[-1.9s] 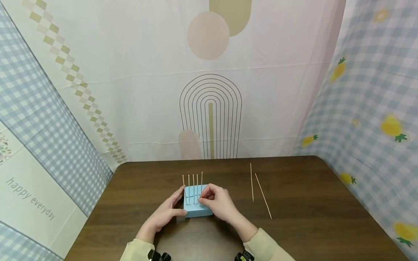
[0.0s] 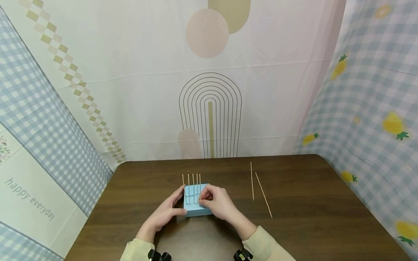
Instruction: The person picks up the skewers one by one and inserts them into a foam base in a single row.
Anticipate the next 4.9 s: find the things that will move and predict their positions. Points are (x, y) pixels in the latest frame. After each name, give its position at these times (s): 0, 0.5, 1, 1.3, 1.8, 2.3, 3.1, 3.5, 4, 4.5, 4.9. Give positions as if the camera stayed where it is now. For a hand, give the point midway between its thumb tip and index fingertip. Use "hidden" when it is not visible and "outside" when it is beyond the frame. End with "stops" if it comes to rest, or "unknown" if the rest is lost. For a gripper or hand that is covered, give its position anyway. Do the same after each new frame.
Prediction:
right hand: (202, 201) (202, 200) (200, 201) (200, 200) (201, 200) (201, 200) (201, 200) (203, 198) (239, 188) (261, 189) (265, 193)

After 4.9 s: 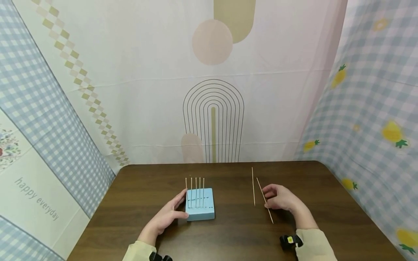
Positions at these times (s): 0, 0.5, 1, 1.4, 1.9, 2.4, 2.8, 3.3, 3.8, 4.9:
thin wooden skewer: (265, 201) (265, 200) (263, 200) (264, 200) (265, 197) (267, 193) (265, 186) (265, 179) (264, 175) (251, 177)
right hand: (266, 198) (266, 200) (266, 199) (267, 199) (267, 198) (268, 195) (265, 187) (264, 180) (263, 176) (250, 173)

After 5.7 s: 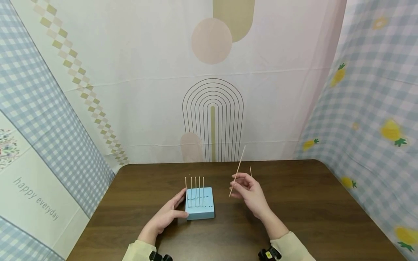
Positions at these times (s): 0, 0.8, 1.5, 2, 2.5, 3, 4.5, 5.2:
thin wooden skewer: (237, 171) (216, 175) (211, 182) (209, 184) (207, 186) (208, 190) stops
right hand: (234, 180) (212, 188) (208, 193) (207, 195) (206, 197) (206, 200) (206, 203) (206, 203)

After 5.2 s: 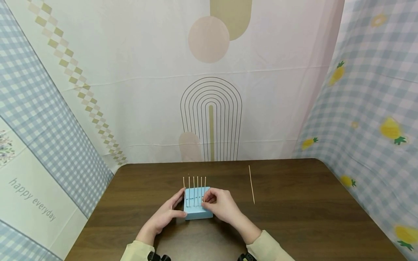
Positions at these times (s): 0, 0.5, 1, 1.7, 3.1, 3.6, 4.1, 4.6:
right hand: (204, 203) (204, 202) (204, 202) (205, 203) (218, 191) (249, 180) stops

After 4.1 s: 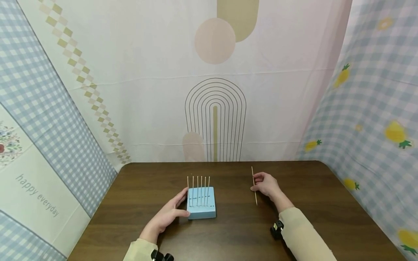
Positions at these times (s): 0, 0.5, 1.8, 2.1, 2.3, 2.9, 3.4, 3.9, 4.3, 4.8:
thin wooden skewer: (254, 186) (252, 186) (232, 176) (222, 178) (219, 180) (216, 182) (215, 185) (215, 189) stops
right hand: (253, 182) (254, 183) (230, 174) (220, 180) (217, 182) (214, 188) (212, 198) stops

